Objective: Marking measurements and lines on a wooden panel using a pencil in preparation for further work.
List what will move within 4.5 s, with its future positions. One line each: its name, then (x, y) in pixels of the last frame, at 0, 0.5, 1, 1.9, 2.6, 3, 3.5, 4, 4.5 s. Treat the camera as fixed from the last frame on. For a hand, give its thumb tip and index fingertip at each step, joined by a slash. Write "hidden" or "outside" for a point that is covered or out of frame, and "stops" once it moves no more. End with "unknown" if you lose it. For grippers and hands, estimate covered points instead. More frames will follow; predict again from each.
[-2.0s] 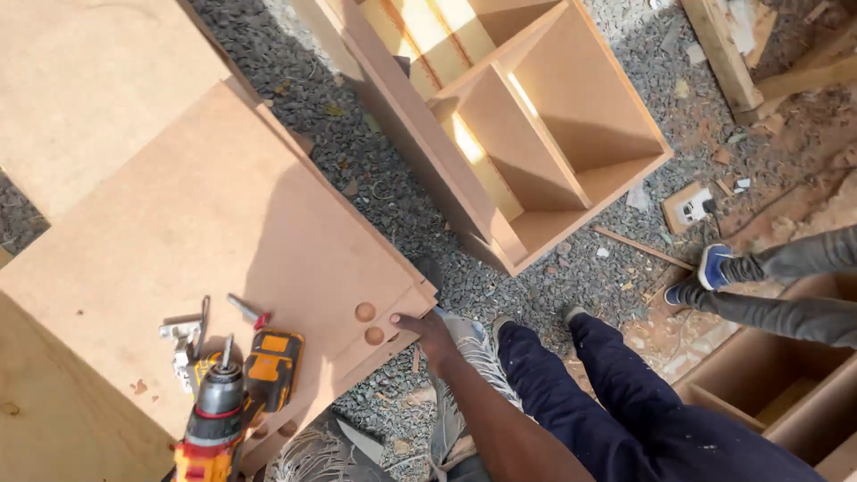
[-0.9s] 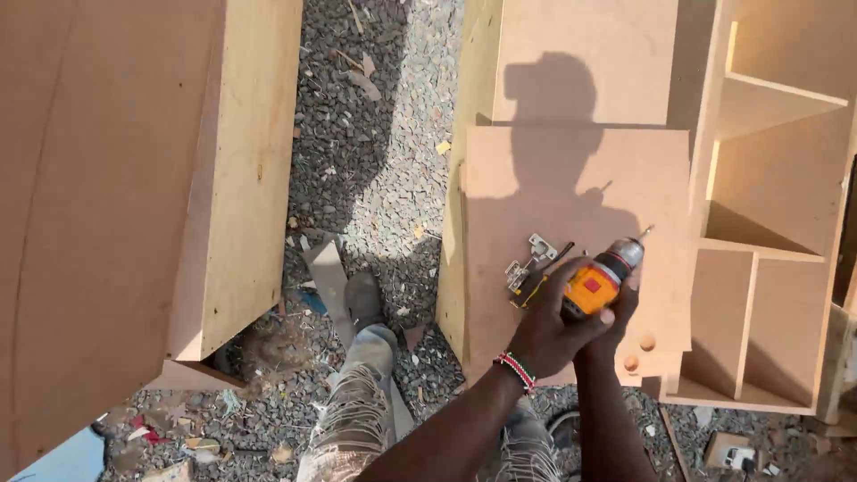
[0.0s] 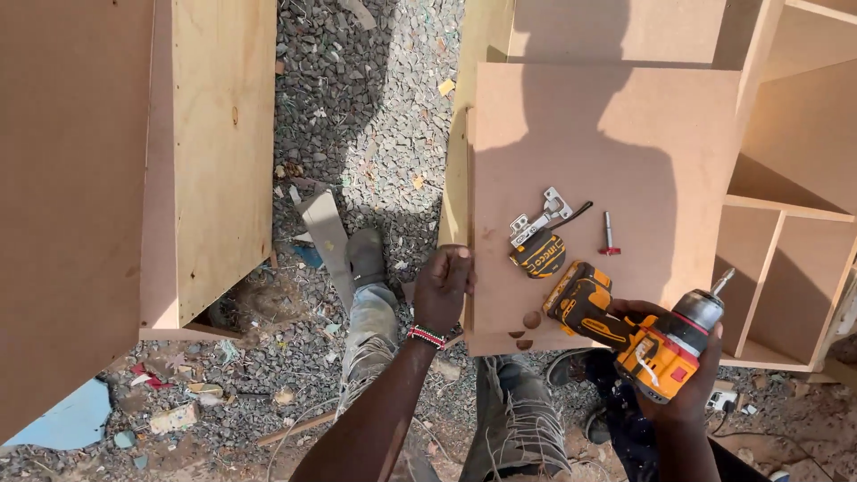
orange and black cordless drill with battery: (645, 344) hidden hidden (631, 320) stops
thin silver pencil: hidden (438, 184) (424, 185) (333, 337) outside outside outside outside outside
left hand: (469, 253)/(477, 260) (429, 186)/(432, 178) (410, 191)/(412, 187) (304, 364)/(285, 378) outside outside outside outside outside

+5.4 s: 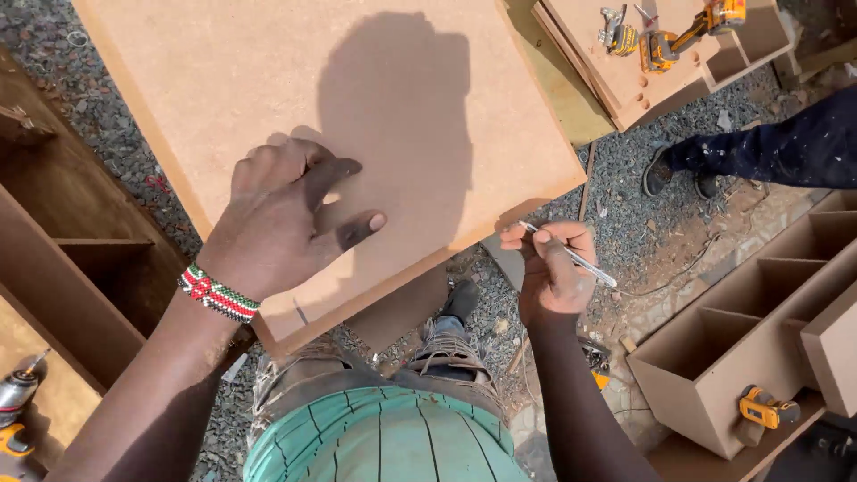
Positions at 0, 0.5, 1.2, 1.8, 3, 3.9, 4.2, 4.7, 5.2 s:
thin silver pencil: (569, 254) (567, 242) (576, 237) (534, 263) (344, 357) (569, 240) (573, 237) (585, 239) (563, 368)
left hand: (378, 225)/(354, 170) (239, 39)/outside (235, 39)/outside (235, 43)/outside (221, 35)/outside (226, 33)/outside (227, 29)/outside (224, 39)/outside (233, 58)/(235, 9)
right hand: (541, 238)/(541, 238) (548, 215)/(548, 215) (554, 209)/(553, 208) (508, 232)/(506, 235) (298, 340)/(292, 338) (547, 210)/(544, 210) (547, 209)/(545, 212) (567, 207)/(565, 205) (553, 339)/(552, 336)

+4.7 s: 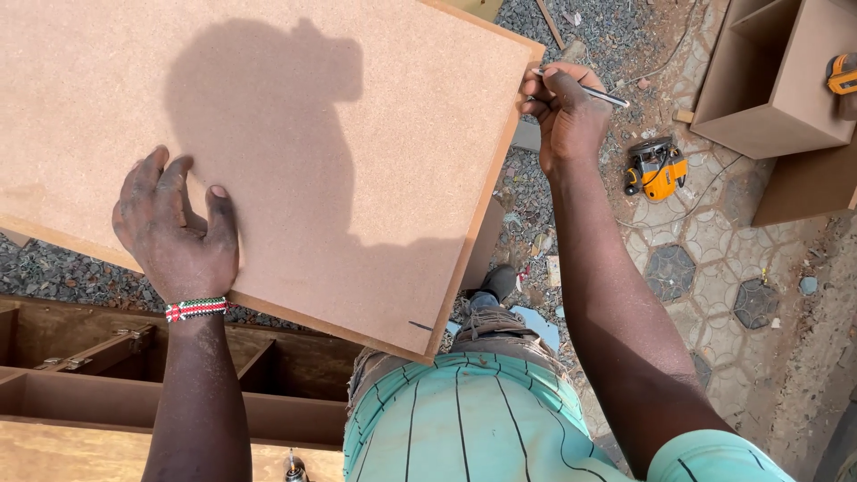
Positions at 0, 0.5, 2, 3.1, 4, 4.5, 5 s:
thin silver pencil: (581, 88) (639, 196) (637, 14) outside outside outside outside
left hand: (216, 190)/(192, 162) (232, 196)/(200, 161) outside outside outside outside unknown
right hand: (547, 75)/(544, 75) (614, 181)/(611, 179) (628, 14)/(593, 22) outside outside outside outside

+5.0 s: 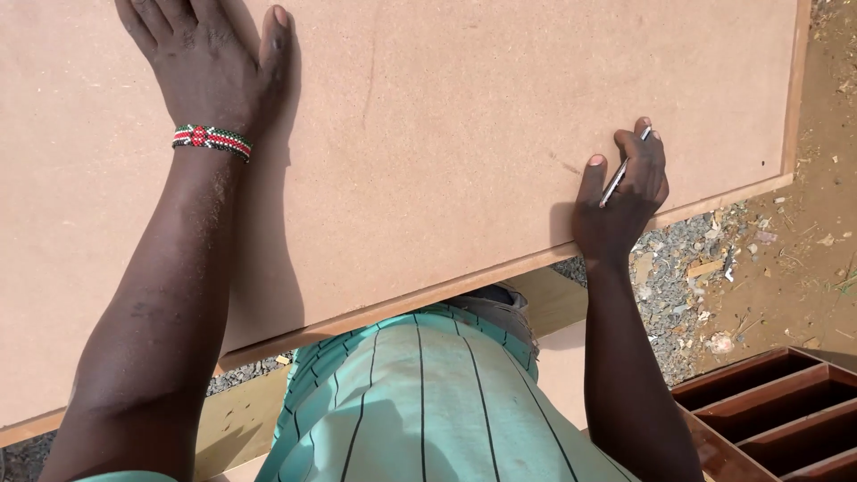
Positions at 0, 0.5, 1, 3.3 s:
thin silver pencil: (624, 167) (601, 172) (702, 122) (806, 104)
right hand: (599, 158)/(615, 134) (574, 177)/(598, 135) (671, 144)/(696, 92) (796, 100)/(765, 77)

